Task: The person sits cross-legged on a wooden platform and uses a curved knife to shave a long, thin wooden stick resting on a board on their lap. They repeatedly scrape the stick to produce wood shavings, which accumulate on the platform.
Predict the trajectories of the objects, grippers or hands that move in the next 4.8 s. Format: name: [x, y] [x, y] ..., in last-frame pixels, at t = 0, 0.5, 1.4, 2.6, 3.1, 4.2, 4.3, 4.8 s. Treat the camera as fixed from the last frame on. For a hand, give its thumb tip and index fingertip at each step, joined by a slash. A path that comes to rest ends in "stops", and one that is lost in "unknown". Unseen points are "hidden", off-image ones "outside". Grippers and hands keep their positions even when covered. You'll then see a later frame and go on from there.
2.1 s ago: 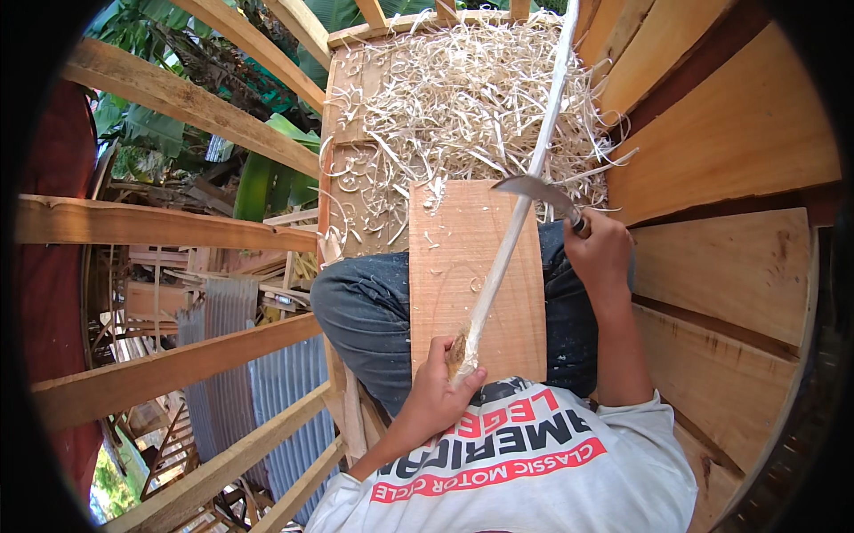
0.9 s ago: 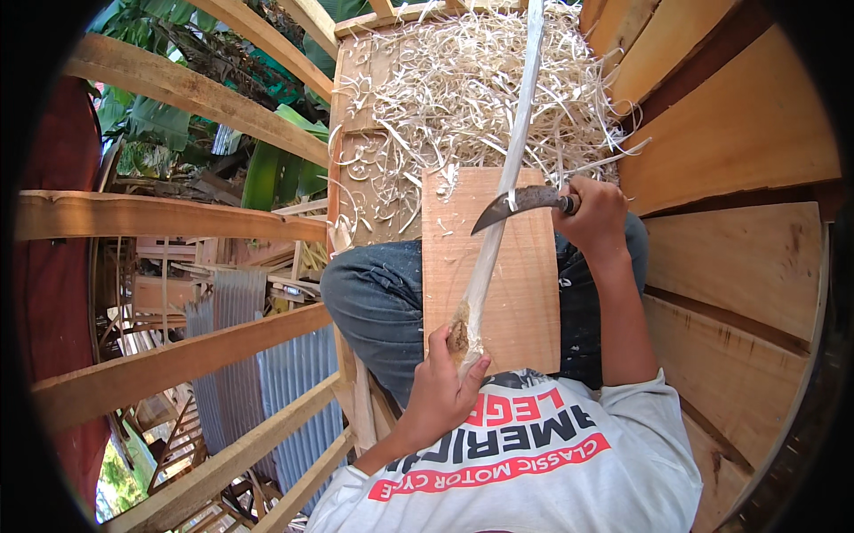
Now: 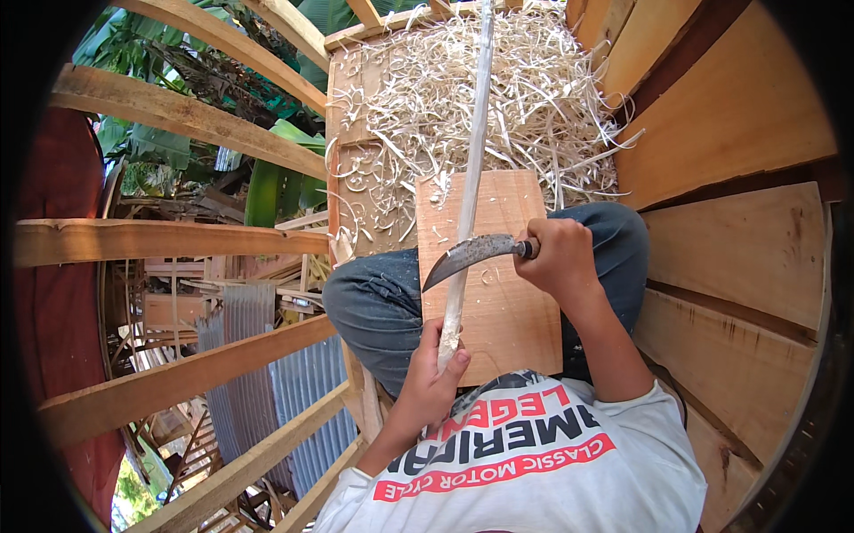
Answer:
long pale wooden stick: [474, 173] [555, 177] [544, 189] [509, 167] [469, 167] [487, 200] stops
curved knife: [487, 245] [601, 104] [574, 128] [529, 164] [477, 220] [486, 223] [500, 175] [496, 192]
left hand: [467, 347]/[459, 326] [492, 370]/[495, 351] [501, 366]/[500, 344] [453, 381]/[455, 360] [417, 402]/[423, 380] [402, 405]/[421, 386] stops
right hand: [519, 245]/[533, 248] [598, 140]/[607, 156] [585, 151]/[594, 163] [548, 174]/[561, 182] [523, 257]/[518, 251] [525, 237]/[518, 219] [526, 228]/[524, 212] [529, 221]/[526, 208]

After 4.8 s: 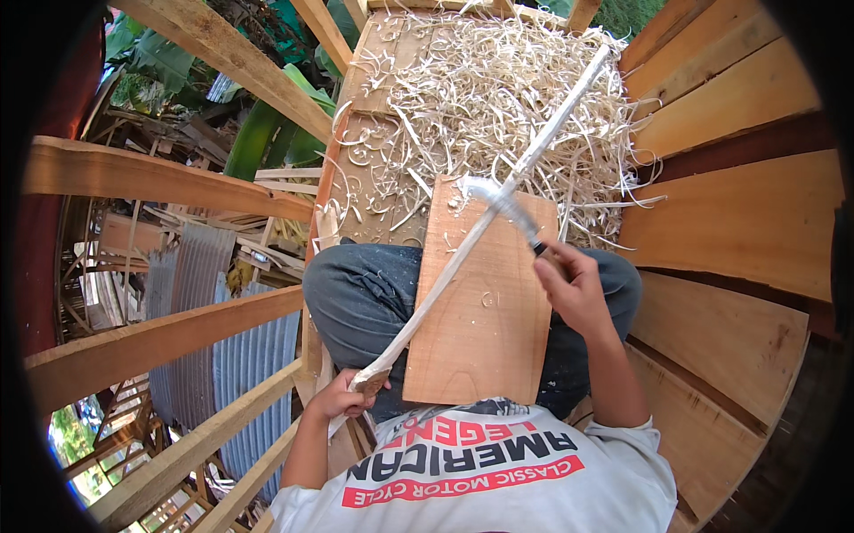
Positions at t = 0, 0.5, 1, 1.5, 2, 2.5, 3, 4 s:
curved knife: [518, 216] [489, 242] [522, 203] [530, 197] [530, 193] [538, 195] [541, 192] [519, 207]
right hand: [544, 256]/[542, 239] [536, 260]/[534, 246] [542, 248]/[527, 256] [538, 254]/[524, 270] [544, 242]/[532, 243] [544, 250]/[531, 255] [546, 239]/[550, 226] [550, 238]/[535, 245]

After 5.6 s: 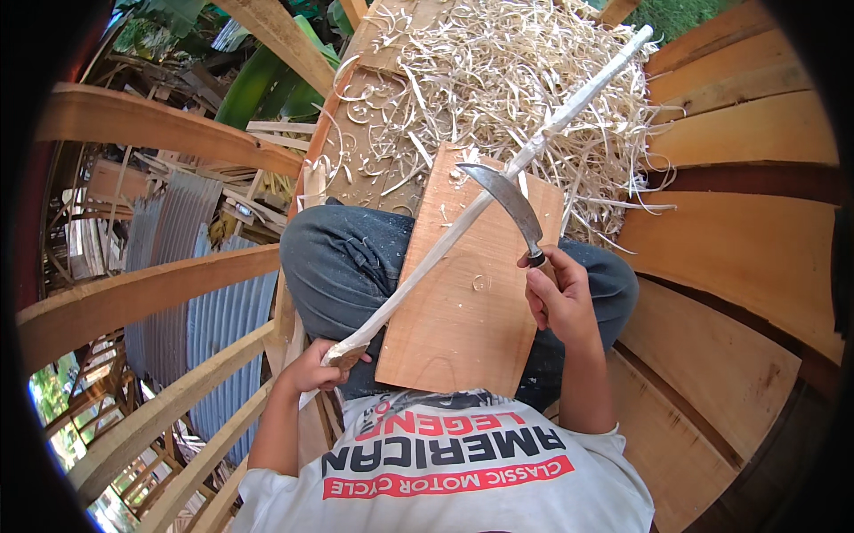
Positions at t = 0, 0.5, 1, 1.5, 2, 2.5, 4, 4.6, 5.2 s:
long pale wooden stick: [491, 192] [552, 166] [617, 180] [602, 191] [584, 195] [610, 251] [565, 206] [528, 182] [531, 195]
curved knife: [518, 209] [526, 268] [533, 291] [554, 298] [556, 280] [691, 167] [561, 265] [631, 209] [518, 277]
left hand: [340, 379]/[365, 360] [362, 382]/[395, 359] [427, 402]/[439, 376] [439, 435]/[450, 407] [435, 436]/[446, 409] [439, 439]/[450, 412] [427, 427]/[436, 400] [413, 407]/[427, 388] [425, 403]/[415, 367]
right hand: [529, 271]/[522, 266] [524, 316]/[517, 312] [534, 320]/[558, 330] [552, 318]/[601, 314] [551, 298]/[608, 291] [685, 205]/[667, 247] [562, 278]/[615, 276] [625, 232]/[623, 263] [526, 295]/[580, 301]

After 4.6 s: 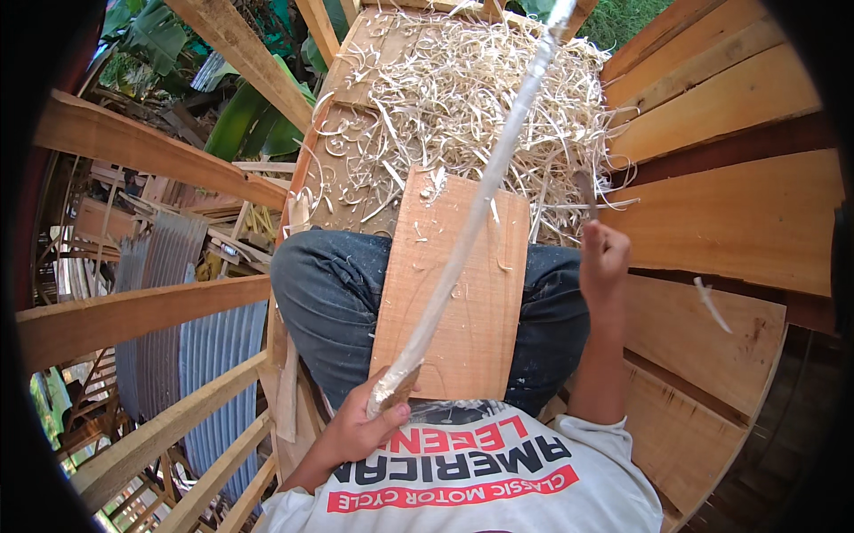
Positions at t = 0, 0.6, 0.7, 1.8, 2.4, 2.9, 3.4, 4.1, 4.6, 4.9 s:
long pale wooden stick: [488, 189] [493, 200] [500, 201] [427, 184] [467, 172] [513, 195] [538, 205] [505, 198] [549, 208] [471, 193]
curved knife: [588, 200] [489, 275] [501, 270] [600, 196] [469, 284] [514, 237] [619, 169] [501, 245] [607, 160] [547, 260]
left hand: [405, 409]/[417, 392] [416, 404]/[403, 371] [418, 407]/[406, 373] [384, 387]/[381, 362] [404, 380]/[388, 356] [427, 405]/[404, 363] [432, 412]/[406, 372] [425, 395]/[391, 358] [432, 408]/[401, 371] [402, 385]/[376, 357]
right hand: [584, 220]/[590, 253] [499, 290]/[552, 291] [503, 286]/[560, 288] [600, 221]/[608, 255] [478, 306]/[516, 311] [513, 255]/[557, 270] [614, 192]/[610, 233] [505, 263]/[552, 270] [608, 186]/[612, 225] [532, 275]/[551, 301]

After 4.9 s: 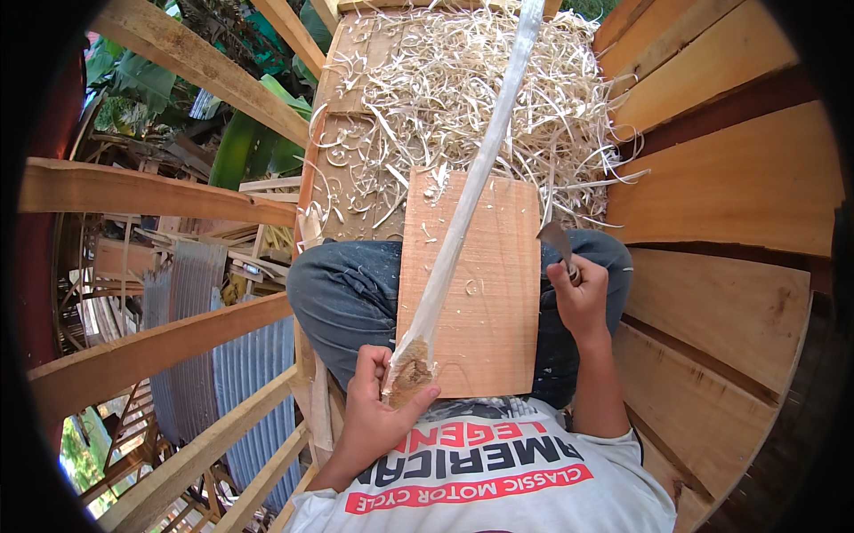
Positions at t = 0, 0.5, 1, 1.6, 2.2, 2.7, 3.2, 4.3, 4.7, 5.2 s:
long pale wooden stick: [474, 187] [492, 189] [529, 198] [489, 192] [502, 199] [500, 200] [530, 210] [505, 198] [486, 195] [475, 190]
curved knife: [560, 245] [481, 298] [525, 248] [517, 264] [505, 243] [539, 258] [540, 226] [520, 214] [617, 177] [493, 296]
left hand: [425, 386]/[397, 361] [434, 387]/[416, 365] [452, 399]/[437, 376] [434, 384]/[423, 363] [444, 395]/[426, 368] [436, 392]/[421, 365] [452, 400]/[440, 366] [441, 385]/[428, 348] [428, 390]/[408, 354] [432, 383]/[415, 344]
right hand: [545, 263]/[569, 287] [506, 305]/[527, 314] [553, 243]/[566, 258] [529, 279]/[542, 284] [537, 246]/[549, 246] [541, 272]/[559, 283] [560, 233]/[571, 244] [544, 227]/[555, 233] [609, 200]/[618, 224] [519, 288]/[537, 308]

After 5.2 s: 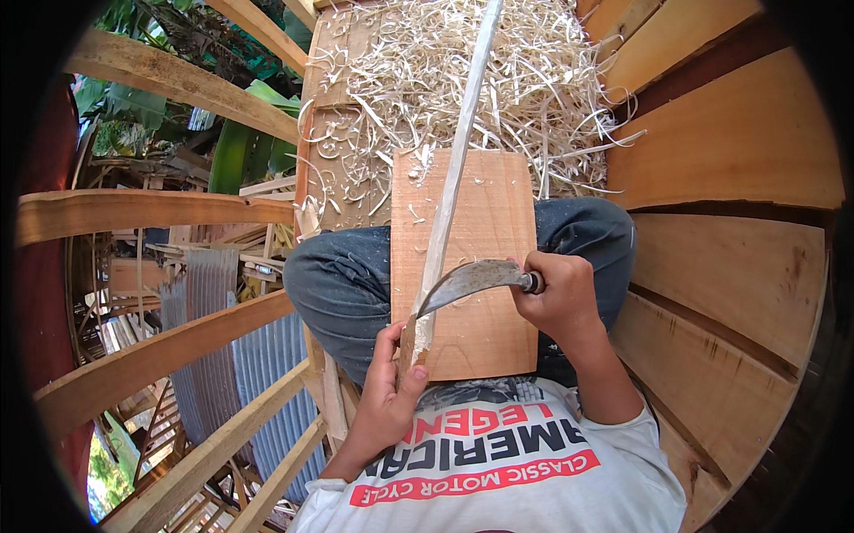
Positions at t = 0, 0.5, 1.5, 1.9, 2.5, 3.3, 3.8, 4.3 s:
long pale wooden stick: [456, 167] [501, 166] [487, 169] [514, 175] [470, 173] [524, 178] [436, 105] [502, 140]
curved knife: [486, 273] [518, 213] [485, 272] [531, 205] [540, 222] [565, 117] hidden hidden
left hand: [426, 365]/[410, 327] [450, 383]/[421, 335] [441, 368]/[416, 327] [453, 381]/[430, 338] [421, 367]/[421, 334] [449, 381]/[437, 342] [432, 325]/[433, 299] [467, 332]/[469, 302]
right hand: [513, 263]/[533, 283] [551, 210]/[563, 224] [519, 258]/[530, 267] [557, 208]/[568, 220] [553, 238]/[565, 246] [580, 143]/[589, 152] [568, 189]/[568, 210] [581, 156]/[576, 171]

